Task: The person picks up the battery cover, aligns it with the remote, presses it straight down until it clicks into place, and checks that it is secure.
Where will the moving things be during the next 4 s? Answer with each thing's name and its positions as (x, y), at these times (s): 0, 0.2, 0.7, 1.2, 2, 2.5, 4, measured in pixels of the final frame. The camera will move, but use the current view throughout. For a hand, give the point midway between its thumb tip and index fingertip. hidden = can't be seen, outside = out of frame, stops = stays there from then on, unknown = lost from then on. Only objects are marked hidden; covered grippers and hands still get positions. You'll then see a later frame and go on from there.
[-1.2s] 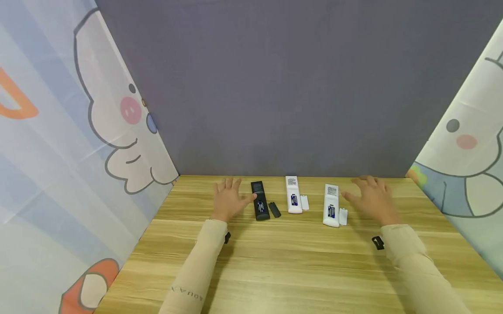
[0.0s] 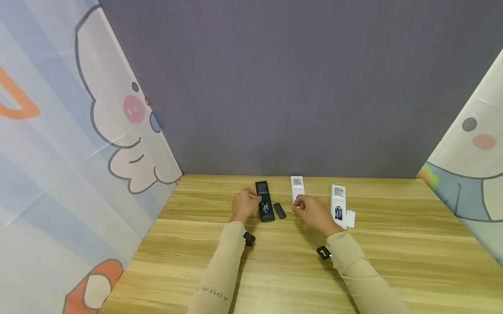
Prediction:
right hand: (294, 212) (289, 211) (280, 208) (281, 214) (280, 217) (280, 216) (273, 209)

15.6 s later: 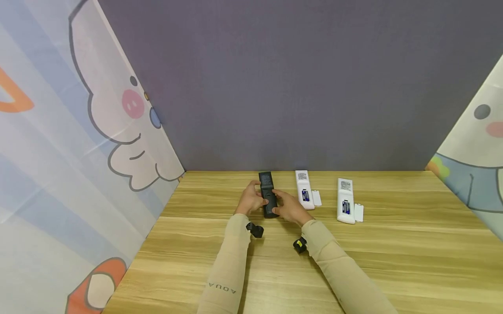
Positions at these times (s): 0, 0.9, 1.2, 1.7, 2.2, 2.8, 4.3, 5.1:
left hand: (264, 194) (266, 196) (267, 196) (266, 196) (265, 196) (271, 192) (301, 192) (305, 190)
right hand: (273, 202) (272, 203) (272, 203) (272, 203) (273, 203) (285, 200) (321, 196) (321, 205)

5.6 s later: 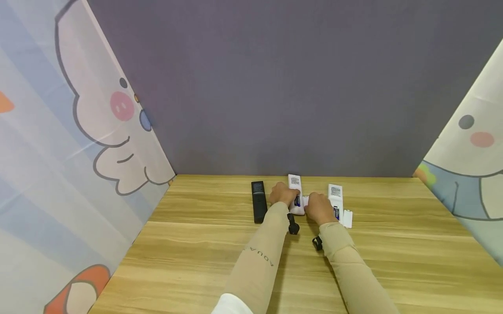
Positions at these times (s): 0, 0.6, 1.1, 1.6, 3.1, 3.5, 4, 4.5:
white battery cover: (306, 201) (307, 201) (307, 199) (308, 195) (305, 191) (303, 191) (301, 194) (298, 197)
left hand: (296, 196) (294, 194) (295, 191) stops
right hand: (311, 211) (313, 208) (313, 203) (313, 195) (310, 189) (309, 190) (306, 191) (303, 194)

